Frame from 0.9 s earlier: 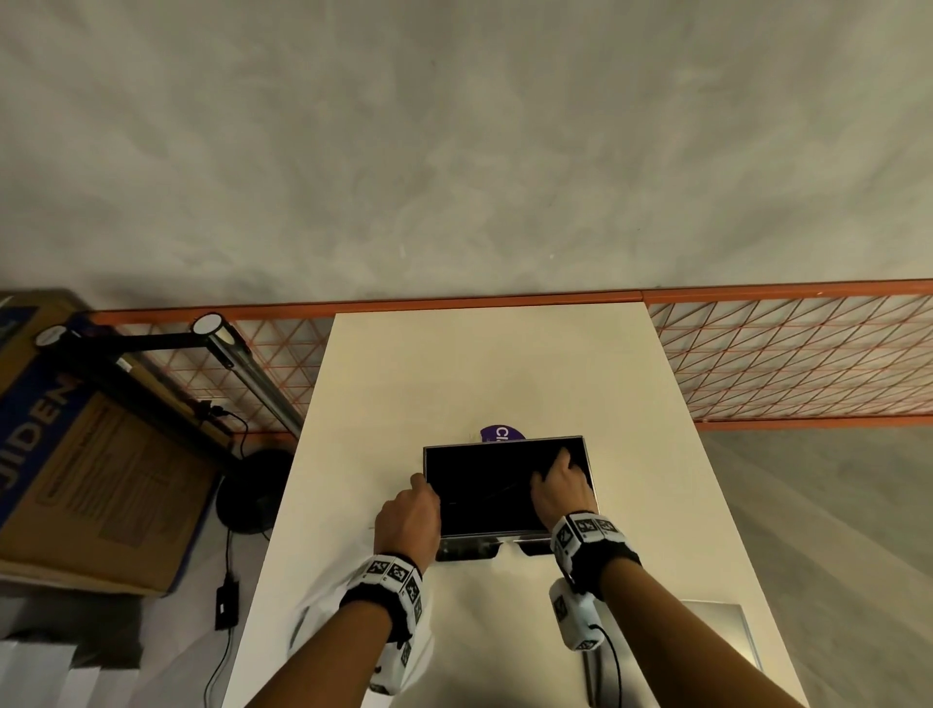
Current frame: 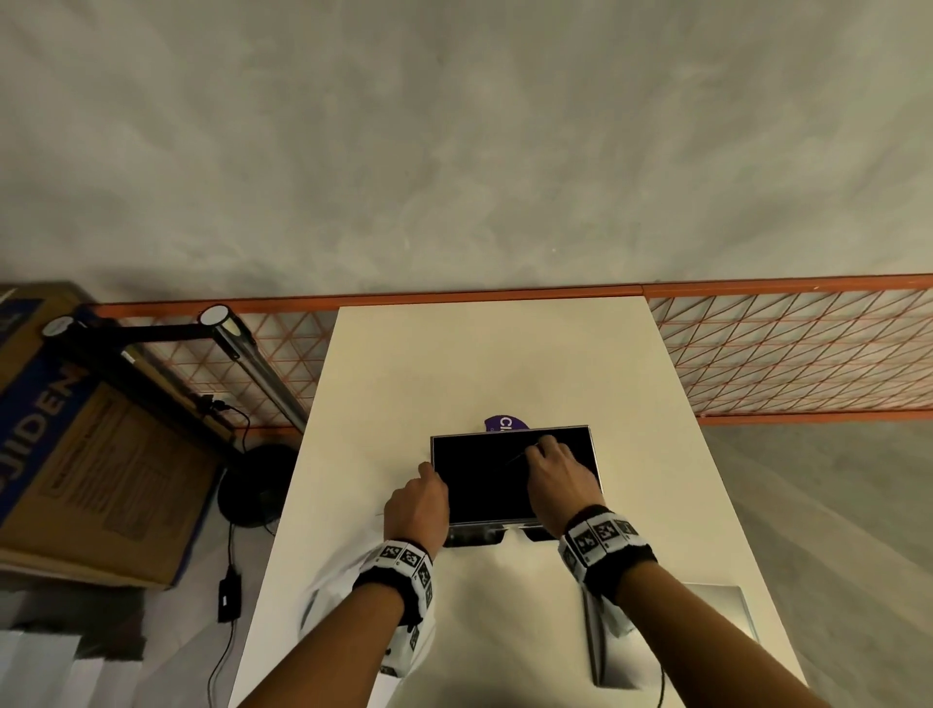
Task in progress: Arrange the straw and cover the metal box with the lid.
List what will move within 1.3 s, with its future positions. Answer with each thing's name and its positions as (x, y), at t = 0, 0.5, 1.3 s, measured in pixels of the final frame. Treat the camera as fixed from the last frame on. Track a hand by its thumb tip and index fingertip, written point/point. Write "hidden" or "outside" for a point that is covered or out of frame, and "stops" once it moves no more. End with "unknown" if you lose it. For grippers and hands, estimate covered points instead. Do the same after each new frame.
right hand: (537, 477)/(530, 460) (520, 469)/(514, 457) (585, 458)/(586, 456)

